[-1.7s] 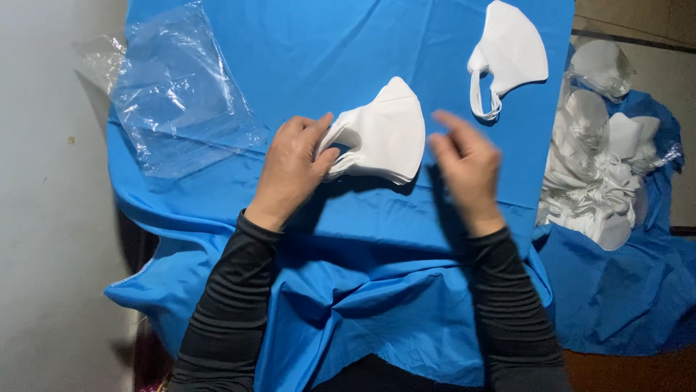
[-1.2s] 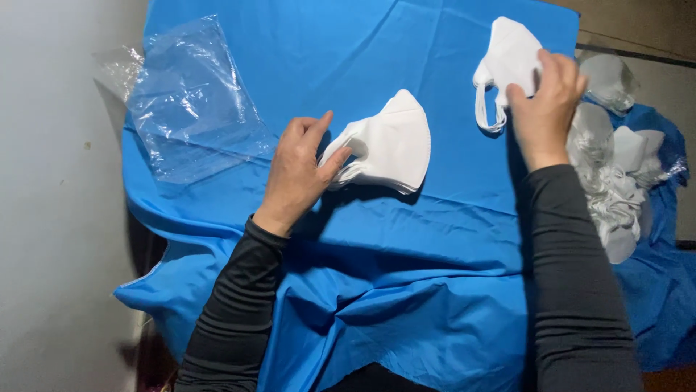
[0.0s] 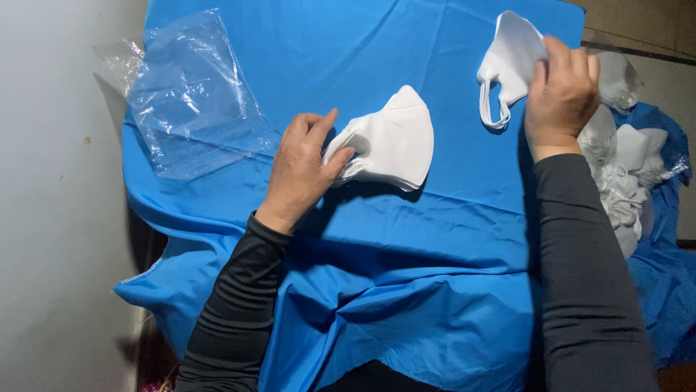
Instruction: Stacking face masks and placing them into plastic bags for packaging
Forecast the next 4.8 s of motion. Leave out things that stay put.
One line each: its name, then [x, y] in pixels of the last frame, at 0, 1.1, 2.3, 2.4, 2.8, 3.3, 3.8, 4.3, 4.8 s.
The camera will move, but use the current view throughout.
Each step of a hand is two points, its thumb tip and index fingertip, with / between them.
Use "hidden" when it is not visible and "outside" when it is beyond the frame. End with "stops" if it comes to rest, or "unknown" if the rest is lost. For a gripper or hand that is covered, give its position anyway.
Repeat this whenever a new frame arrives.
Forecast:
white folded face mask: [515, 57] [399, 135] [395, 143] [395, 143] [395, 143] [395, 143] [395, 143] hidden hidden
white folded face mask: hidden [518, 57] [518, 57] [518, 57] [518, 57] [515, 59] [462, 106] [398, 131] [393, 135]
left hand: [349, 151]/[334, 110] [346, 142]/[350, 112] [349, 148]/[332, 113] [349, 146]/[331, 111] [348, 146]/[331, 112] [348, 146]/[332, 111] [374, 175]/[351, 94] [346, 139]/[350, 109] [343, 154]/[344, 119]
right hand: [542, 63]/[550, 38] [434, 147]/[449, 114] [509, 98]/[520, 73] [522, 86]/[544, 54] [521, 83]/[560, 30] [551, 65]/[552, 40] [498, 127]/[494, 120] [434, 143]/[451, 108] [425, 142]/[425, 120]

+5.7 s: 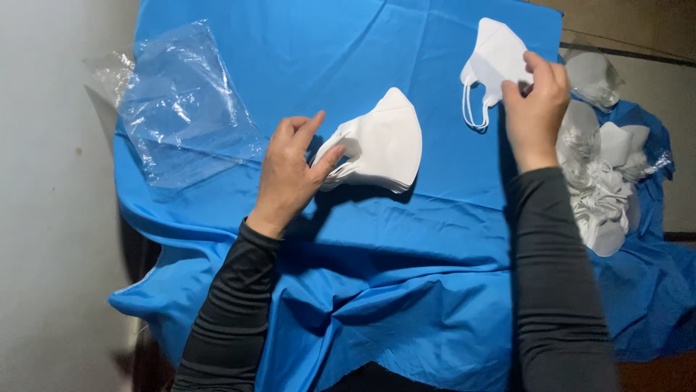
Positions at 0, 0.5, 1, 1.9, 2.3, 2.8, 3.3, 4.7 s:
stack of white face masks: [381, 147] [381, 147] [381, 147] [381, 147] [381, 147] [382, 143] [392, 144] [401, 182]
white folded face mask: [498, 61] [499, 59] [493, 63] [383, 132] [380, 135] [387, 138] hidden hidden
left hand: [339, 147]/[321, 113] [337, 147]/[321, 114] [337, 147]/[322, 114] [336, 140]/[332, 105] [336, 145]/[338, 114] [362, 135]/[335, 102] [398, 140]/[369, 120] [379, 170]/[383, 159]
right hand: [511, 83]/[527, 54] [516, 79]/[543, 37] [528, 65]/[525, 65] [420, 150]/[436, 115] [417, 150]/[421, 125] [405, 157]/[434, 120] [404, 160]/[438, 118] [397, 200]/[424, 153]

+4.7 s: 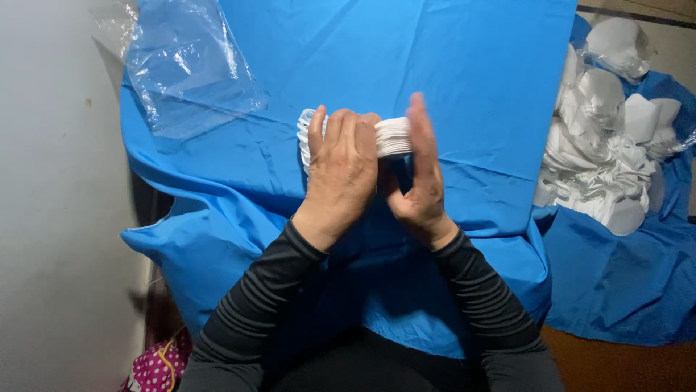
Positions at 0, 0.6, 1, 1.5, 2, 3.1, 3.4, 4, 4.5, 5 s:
stack of white face masks: [381, 137] [384, 140] [384, 137] [376, 143] [368, 155] [360, 150] [364, 139] [357, 140] [350, 121] [348, 116]
clear plastic bag: [191, 68] [191, 68] [191, 68] [193, 50] [307, 72] [345, 64] [366, 59] [363, 76] [367, 82] [370, 82]
left hand: [370, 135]/[372, 122] [376, 147]/[374, 125] [337, 174]/[336, 131] [210, 103]/[199, 61] [289, 100]/[299, 76] [347, 104]/[358, 79] [358, 129]/[365, 96] [335, 137]/[324, 111] [324, 120]/[327, 107] [325, 124]/[330, 106]
right hand: [388, 166]/[412, 112] [384, 158]/[401, 114] [406, 146]/[424, 98] [399, 146]/[414, 105] [396, 157]/[406, 108] [381, 149]/[370, 132] [386, 139]/[383, 122] [367, 191]/[369, 119] [383, 129]/[360, 104] [378, 122]/[349, 98]

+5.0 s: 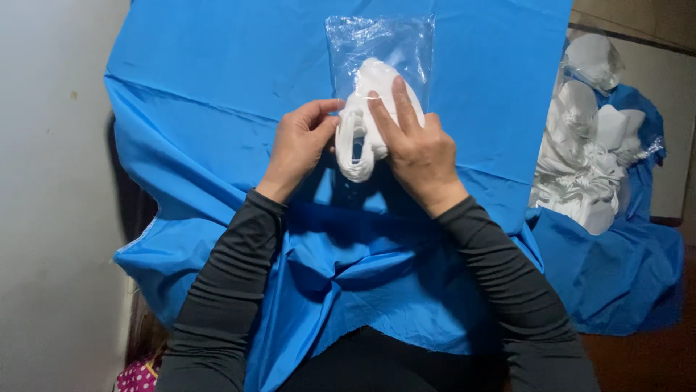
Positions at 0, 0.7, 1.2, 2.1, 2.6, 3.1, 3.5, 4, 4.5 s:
stack of white face masks: [373, 113] [379, 62] [371, 62] [378, 79] [377, 78] [384, 80] stops
clear plastic bag: [380, 81] [368, 68] [363, 66] [372, 81] [372, 82] [379, 84] stops
left hand: [337, 121]/[343, 104] [338, 126]/[336, 75] [317, 125]/[327, 77] [365, 156]/[342, 107] [340, 127]/[344, 103] [339, 120]/[338, 119] [341, 117]/[344, 119] [353, 126]/[344, 125] [354, 119]/[331, 93]
right hand: [399, 121]/[373, 96] [371, 93]/[353, 49] [387, 113]/[384, 88] [379, 146]/[392, 108] [387, 172]/[381, 143] [391, 172]/[384, 145] [400, 162]/[388, 140] [418, 124]/[416, 126] [417, 121]/[423, 121]

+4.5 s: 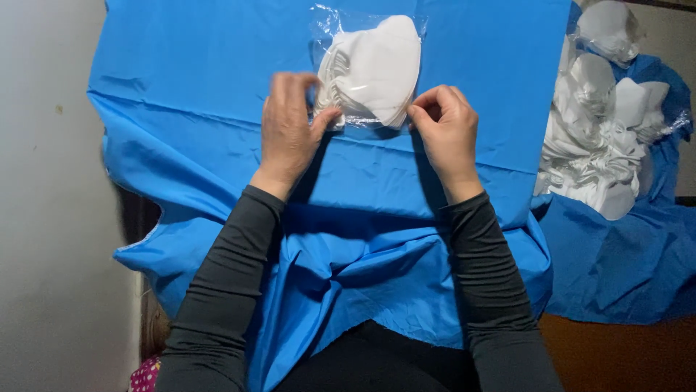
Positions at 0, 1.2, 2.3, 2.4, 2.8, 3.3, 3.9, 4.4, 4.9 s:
stack of white face masks: [373, 70] [268, 47] [578, 299] [570, 299] stops
clear plastic bag: [369, 69] [262, 49] [578, 299] [570, 299] stops
stack of white face masks: hidden [613, 185] [613, 185] [613, 185] [613, 185] [607, 184] [626, 184] [668, 183] [401, 177]
clear plastic bag: hidden hidden hidden hidden hidden [602, 188] [622, 187] [648, 182] [391, 165]
left hand: [344, 111]/[316, 86] [267, 97]/[255, 81] [317, 112]/[325, 93] [322, 117]/[329, 97] [313, 108]/[316, 89] [319, 107]/[322, 89] [321, 107]/[323, 89] [352, 134]/[363, 115] [393, 153]/[396, 134]
right hand: [411, 108]/[416, 109] [508, 132]/[531, 98] [592, 319]/[598, 312] [587, 317]/[606, 321] [589, 207]/[617, 203] [561, 204]/[626, 196] [621, 201]/[637, 195] [659, 224]/[689, 216] [420, 230]/[404, 217]

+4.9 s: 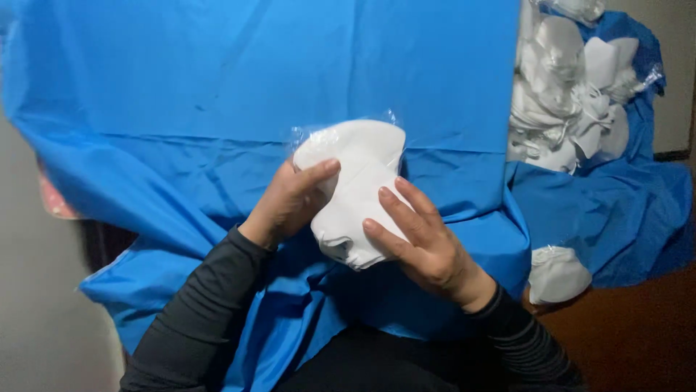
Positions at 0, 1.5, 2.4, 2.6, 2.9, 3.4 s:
stack of white face masks: [355, 187] [303, 145] [323, 137] [379, 79] [438, 16] [458, 5]
clear plastic bag: [350, 169] [315, 115] [272, 61] [123, 118] [139, 77] [105, 63]
left hand: [346, 159]/[348, 138] [219, 105]/[242, 92] [125, 92]/[140, 37] outside [57, 72]/outside [160, 139]/[173, 79]
right hand: [382, 239]/[363, 229] [329, 167]/[339, 121] [342, 150]/[348, 118] [391, 104]/[397, 80] [445, 47]/[458, 33] [482, 24]/outside

